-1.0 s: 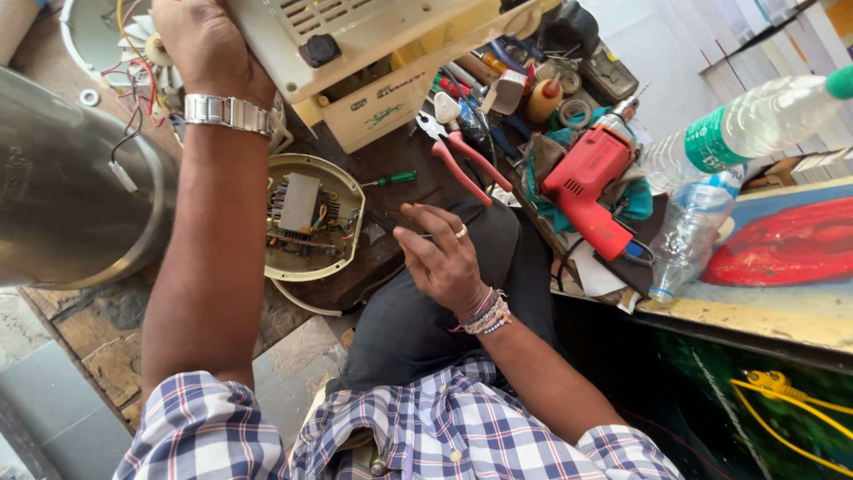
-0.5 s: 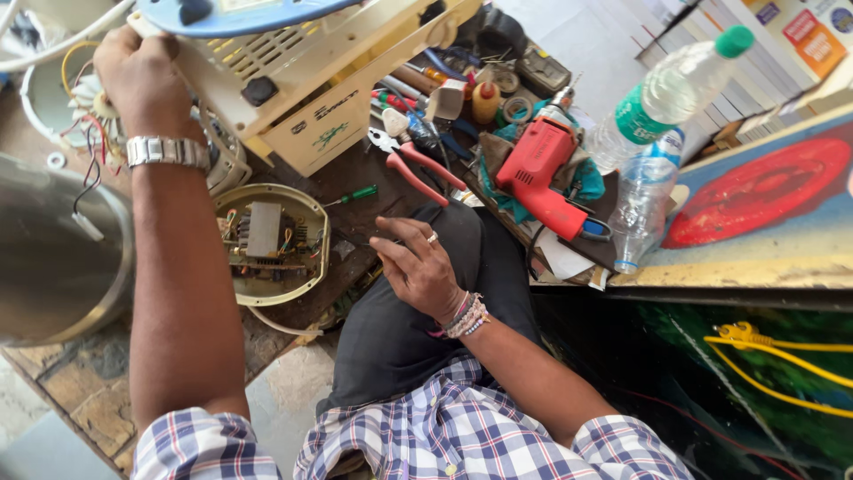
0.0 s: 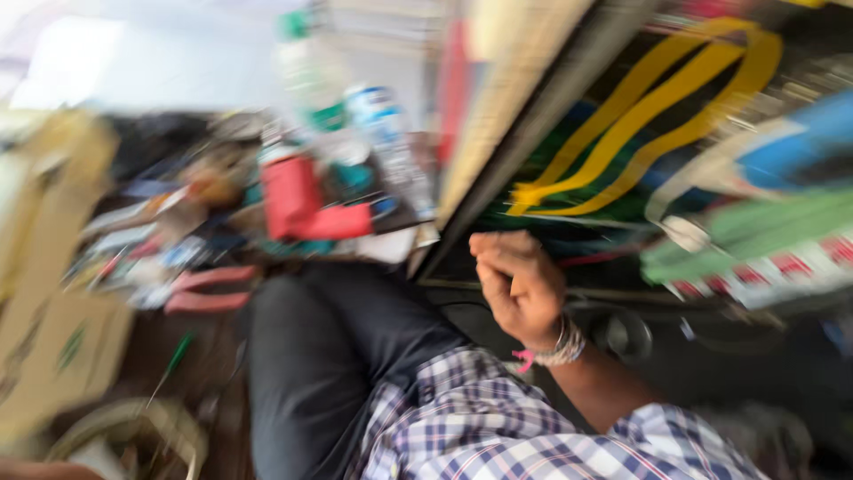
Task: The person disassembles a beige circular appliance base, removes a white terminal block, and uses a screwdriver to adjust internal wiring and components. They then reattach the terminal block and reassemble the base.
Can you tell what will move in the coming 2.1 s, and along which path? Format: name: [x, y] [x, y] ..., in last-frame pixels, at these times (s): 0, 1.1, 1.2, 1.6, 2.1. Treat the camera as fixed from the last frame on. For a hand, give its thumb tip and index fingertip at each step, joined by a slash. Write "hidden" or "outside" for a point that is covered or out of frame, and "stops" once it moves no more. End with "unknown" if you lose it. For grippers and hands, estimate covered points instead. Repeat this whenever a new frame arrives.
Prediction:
left hand: [111, 364]/[75, 334] [327, 315]/[299, 302] [329, 323]/[304, 307] [377, 408]/[379, 381] [410, 346]/[414, 308]
right hand: [484, 264]/[491, 254] [786, 224]/outside [780, 216]/outside [758, 198]/outside [760, 187]/[842, 153]

